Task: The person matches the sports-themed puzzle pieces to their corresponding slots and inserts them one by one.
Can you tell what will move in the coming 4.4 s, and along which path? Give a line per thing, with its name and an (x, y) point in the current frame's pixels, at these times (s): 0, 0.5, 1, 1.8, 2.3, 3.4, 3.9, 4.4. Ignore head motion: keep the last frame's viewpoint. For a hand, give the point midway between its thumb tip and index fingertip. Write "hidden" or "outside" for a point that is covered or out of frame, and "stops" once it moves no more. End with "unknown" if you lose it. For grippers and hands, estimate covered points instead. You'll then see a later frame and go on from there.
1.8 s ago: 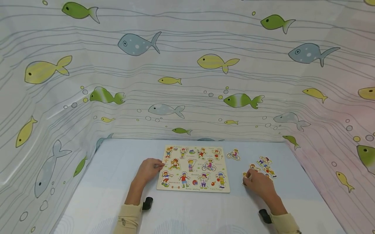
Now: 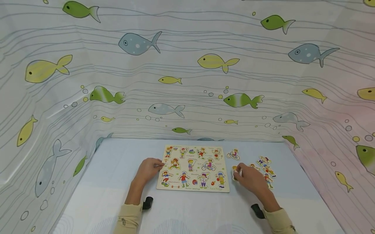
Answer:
baseball player puzzle piece: (234, 173) (225, 169) (218, 167) (202, 165) (197, 164) (191, 165) stops
right hand: (233, 175) (224, 170) (214, 167) (200, 166) (194, 164) (188, 166) stops

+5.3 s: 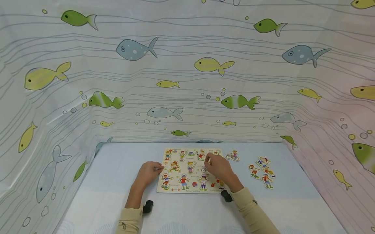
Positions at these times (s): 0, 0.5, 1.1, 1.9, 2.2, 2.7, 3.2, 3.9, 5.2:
cyclist puzzle piece: (233, 156) (233, 156) (233, 156) (233, 156) (232, 155) (231, 155) (232, 155) (232, 156) (221, 160)
right hand: (202, 164) (213, 164) (222, 163) (226, 157) (227, 156) (229, 155) (231, 157) (232, 158) (219, 160)

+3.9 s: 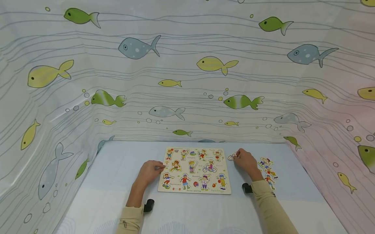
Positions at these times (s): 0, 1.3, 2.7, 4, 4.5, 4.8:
cyclist puzzle piece: (234, 156) (223, 161) (210, 167) stops
right hand: (234, 158) (221, 160) (208, 168) stops

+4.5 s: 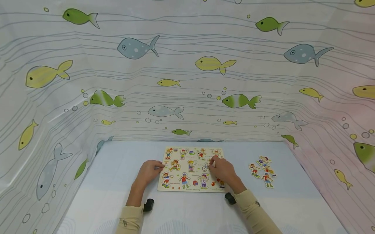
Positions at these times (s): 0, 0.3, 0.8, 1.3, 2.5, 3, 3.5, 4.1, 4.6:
skateboarder puzzle piece: (255, 171) (255, 171) (255, 171) (255, 171) (255, 171) (255, 171) (254, 170) (254, 170) (245, 172)
right hand: (206, 167) (208, 167) (214, 168) (222, 169) (245, 168) (251, 170) (254, 171) (253, 171) (245, 173)

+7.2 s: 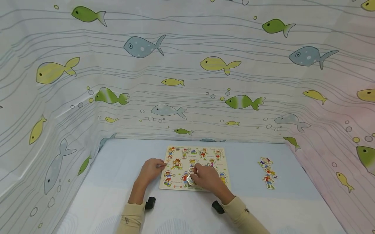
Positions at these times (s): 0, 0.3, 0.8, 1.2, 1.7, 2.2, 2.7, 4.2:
skateboarder puzzle piece: (192, 178) (185, 178) (173, 178) (169, 179) stops
right hand: (189, 176) (183, 176) (171, 176) (167, 178) (165, 178) (165, 178) (167, 178) (189, 183)

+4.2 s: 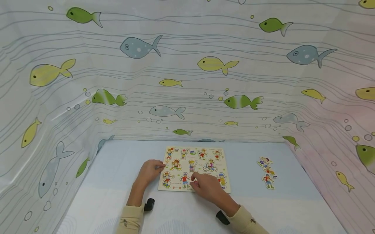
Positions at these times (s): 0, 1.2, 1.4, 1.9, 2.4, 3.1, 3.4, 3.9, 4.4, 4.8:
right hand: (188, 184) (203, 186) (206, 184) (222, 175) (232, 173) (245, 171) (255, 169) (264, 176) (267, 182) (267, 182)

